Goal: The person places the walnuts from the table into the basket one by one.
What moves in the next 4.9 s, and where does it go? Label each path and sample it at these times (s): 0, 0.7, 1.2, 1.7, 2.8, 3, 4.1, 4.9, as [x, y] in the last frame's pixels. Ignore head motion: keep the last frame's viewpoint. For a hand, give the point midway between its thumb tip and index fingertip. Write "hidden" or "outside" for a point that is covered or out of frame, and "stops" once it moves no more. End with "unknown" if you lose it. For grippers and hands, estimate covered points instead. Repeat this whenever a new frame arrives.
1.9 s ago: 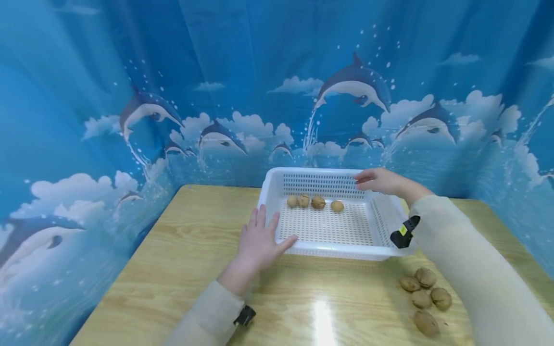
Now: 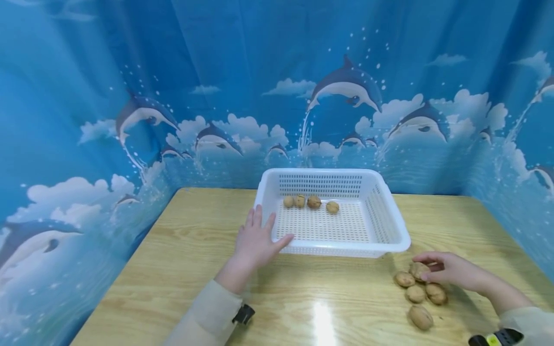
brown walnut: [420, 271] [428, 257] [437, 233] [416, 216] [367, 188] [361, 183] [345, 190] [346, 204]
right hand: [417, 268] [428, 253] [439, 229] [418, 211] [366, 184] [359, 180] [343, 189] [347, 195]

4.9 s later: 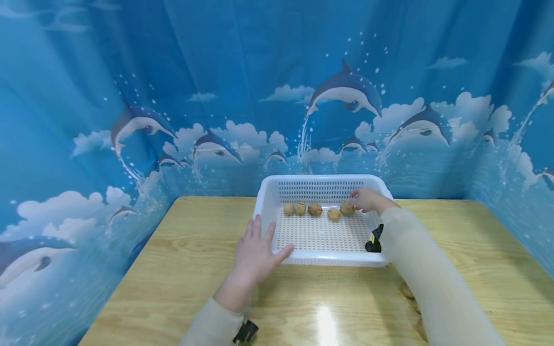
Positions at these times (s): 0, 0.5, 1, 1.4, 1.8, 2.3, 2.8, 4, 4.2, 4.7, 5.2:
brown walnut: [406, 290] [406, 290] [406, 290] [406, 290] [406, 290] [410, 291] [418, 281] [398, 235] [382, 225] [353, 209] [340, 204]
right hand: [348, 201] [361, 185] [395, 197] [429, 231] [417, 272] [405, 286] [413, 280] [396, 234] [380, 224] [350, 208] [337, 204]

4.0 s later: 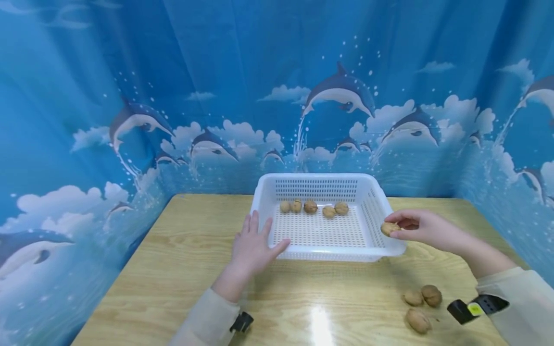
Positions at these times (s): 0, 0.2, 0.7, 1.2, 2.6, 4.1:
brown walnut: [390, 229] [374, 220] [347, 205] [334, 200] [312, 191] [284, 215]
right hand: [387, 228] [372, 219] [344, 204] [332, 201] [308, 191] [307, 192]

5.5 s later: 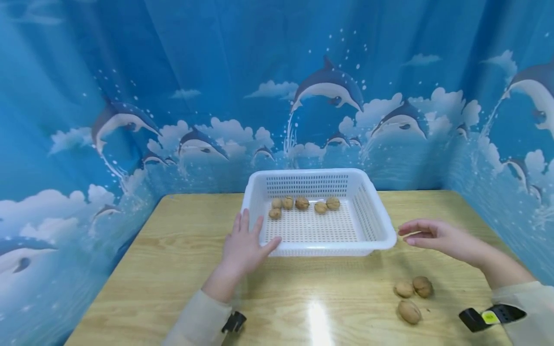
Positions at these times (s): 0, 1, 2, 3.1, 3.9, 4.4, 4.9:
brown walnut: [422, 286] [422, 285] [419, 266] [402, 235] [357, 213] [341, 202] [324, 193]
right hand: [403, 234] [413, 277] [417, 266] [401, 233] [354, 213] [340, 202] [320, 193]

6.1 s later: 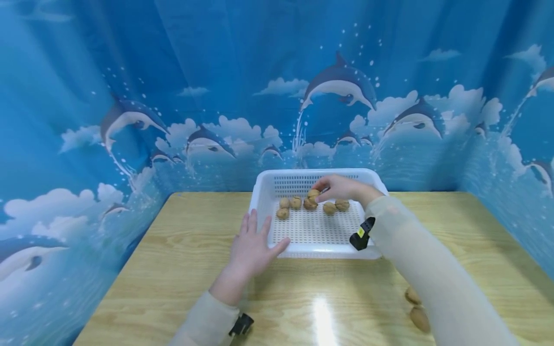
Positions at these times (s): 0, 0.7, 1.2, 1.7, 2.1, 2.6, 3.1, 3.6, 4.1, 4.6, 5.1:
brown walnut: [314, 195] [307, 200] [302, 206] [296, 211] stops
brown walnut: [412, 295] [412, 295] [412, 295] [412, 295] [412, 295] [412, 295] [412, 295] [412, 295] [412, 295] [417, 294] [416, 284]
right hand: [312, 196] [304, 200] [301, 206] [297, 204] [301, 188] [334, 188] [366, 207] [405, 232] [418, 257] [414, 289] [413, 282]

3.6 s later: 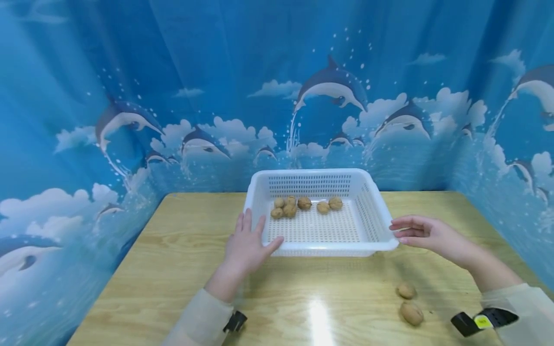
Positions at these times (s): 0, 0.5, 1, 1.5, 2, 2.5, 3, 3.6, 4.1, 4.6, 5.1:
brown walnut: [406, 290] [406, 290] [406, 289] [405, 279] [407, 248] [397, 232] [370, 217] [343, 194] [327, 180] [319, 183] [315, 185]
right hand: [395, 229] [407, 254] [404, 285] [403, 278] [408, 246] [395, 230] [368, 214] [341, 192] [324, 178] [317, 180] [313, 184]

